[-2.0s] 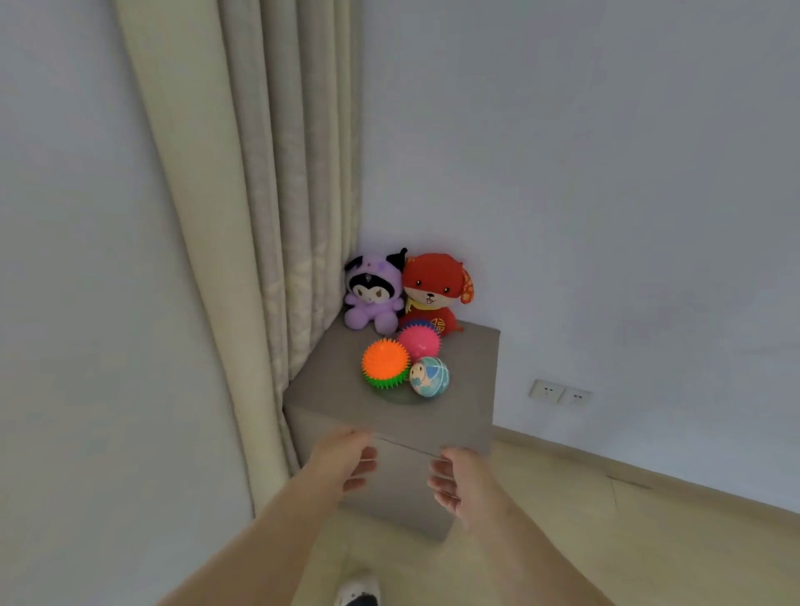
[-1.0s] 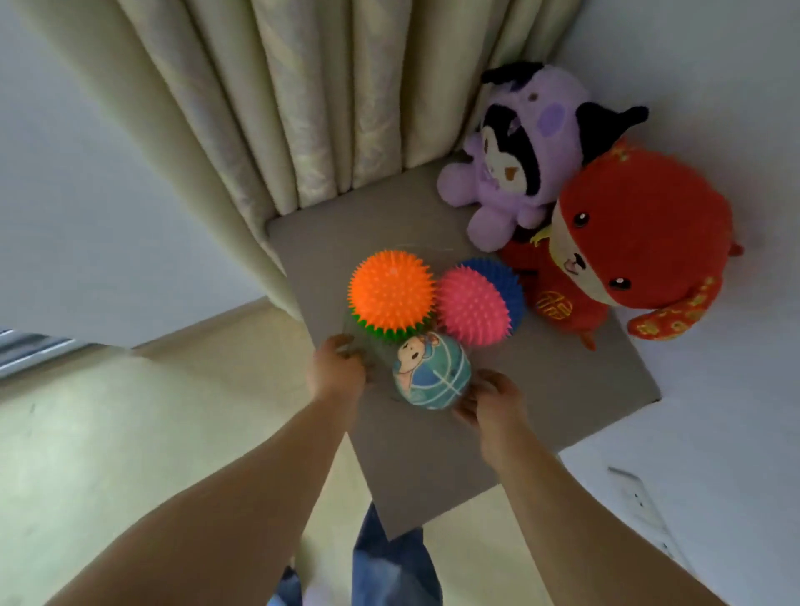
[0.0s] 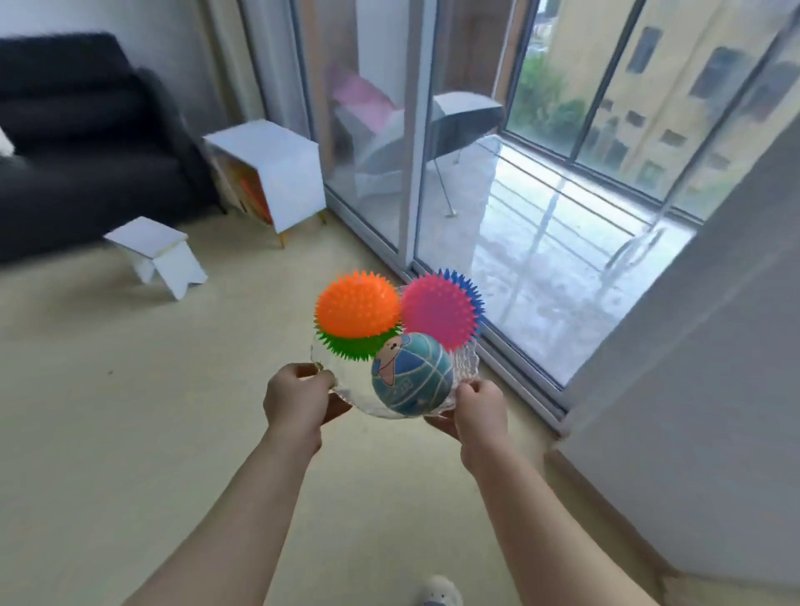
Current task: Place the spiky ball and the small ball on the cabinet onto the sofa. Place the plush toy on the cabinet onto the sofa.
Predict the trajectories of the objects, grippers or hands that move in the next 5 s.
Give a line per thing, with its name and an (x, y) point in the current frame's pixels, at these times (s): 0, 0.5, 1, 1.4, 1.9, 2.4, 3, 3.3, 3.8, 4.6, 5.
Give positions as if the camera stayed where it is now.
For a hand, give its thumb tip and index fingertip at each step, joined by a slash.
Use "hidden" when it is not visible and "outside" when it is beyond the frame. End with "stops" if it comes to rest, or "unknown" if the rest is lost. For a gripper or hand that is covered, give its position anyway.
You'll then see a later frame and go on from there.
glass dish with three colorful balls: (398, 342) (149, 231) outside outside outside outside (32, 111) (59, 126) (46, 115) (46, 115) hidden
left hand: (323, 375)/(314, 365) (85, 269)/(82, 266) outside outside outside outside outside (2, 113)/(6, 115) (2, 105)/(6, 108) outside outside
right hand: (448, 391)/(438, 383) (209, 252)/(201, 253) outside outside outside outside (31, 114)/(42, 117) (61, 129)/(69, 131) (45, 115)/(58, 126) outside outside

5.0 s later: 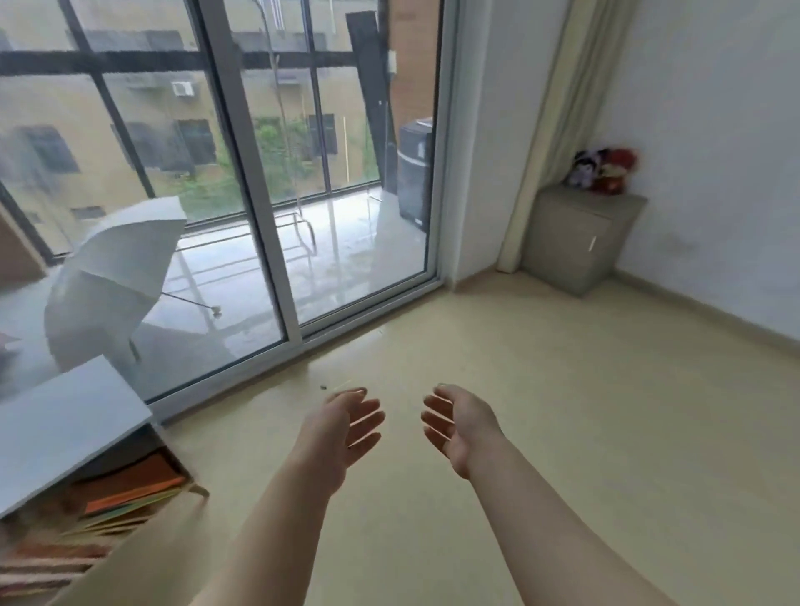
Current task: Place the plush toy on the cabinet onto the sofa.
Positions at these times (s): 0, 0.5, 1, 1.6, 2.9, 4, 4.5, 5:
purple plush toy: (582, 170) (582, 170) (582, 170) (582, 170) (628, 148) (612, 174) (626, 194) (654, 256)
red plush toy: (615, 171) (615, 171) (615, 171) (615, 171) (651, 155) (621, 156) (612, 182) (608, 245)
left hand: (364, 397)/(373, 392) (539, 270)/(543, 270) (601, 211)/(603, 211) (621, 168)/(623, 167) (641, 143)/(630, 143) (594, 160)/(591, 165) (614, 182)/(608, 187) (662, 258)/(654, 253)
right hand: (436, 388)/(431, 390) (580, 289)/(577, 289) (635, 225)/(635, 223) (653, 176)/(653, 173) (655, 149)/(662, 157) (614, 152)/(613, 149) (599, 173)/(601, 171) (593, 239)/(597, 241)

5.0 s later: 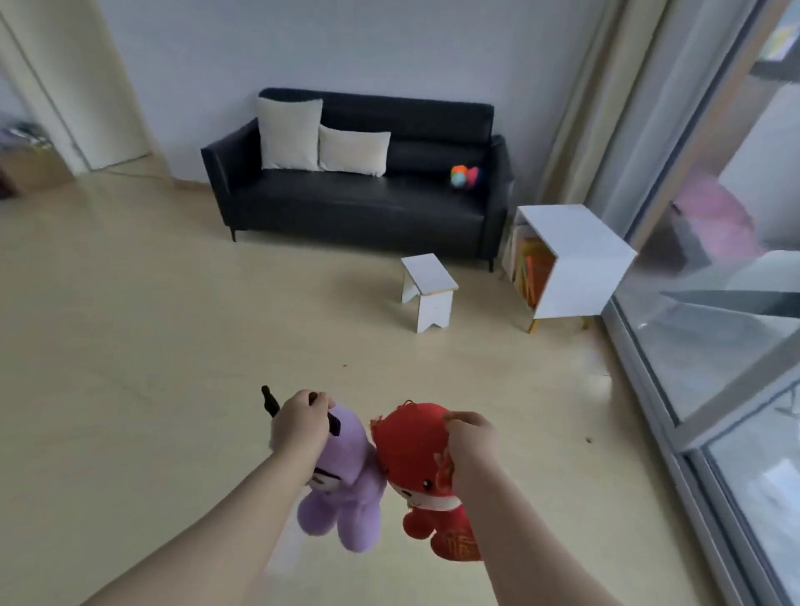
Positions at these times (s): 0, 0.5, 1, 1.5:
purple plush toy: (335, 472) (294, 244) (314, 148) (322, 112)
red plush toy: (428, 475) (352, 256) (348, 165) (350, 131)
left hand: (319, 401)/(334, 410) (292, 227)/(301, 231) (312, 155)/(317, 158) (328, 118)/(331, 123)
right hand: (451, 434)/(438, 422) (375, 243)/(366, 238) (365, 169)/(359, 164) (365, 132)/(362, 130)

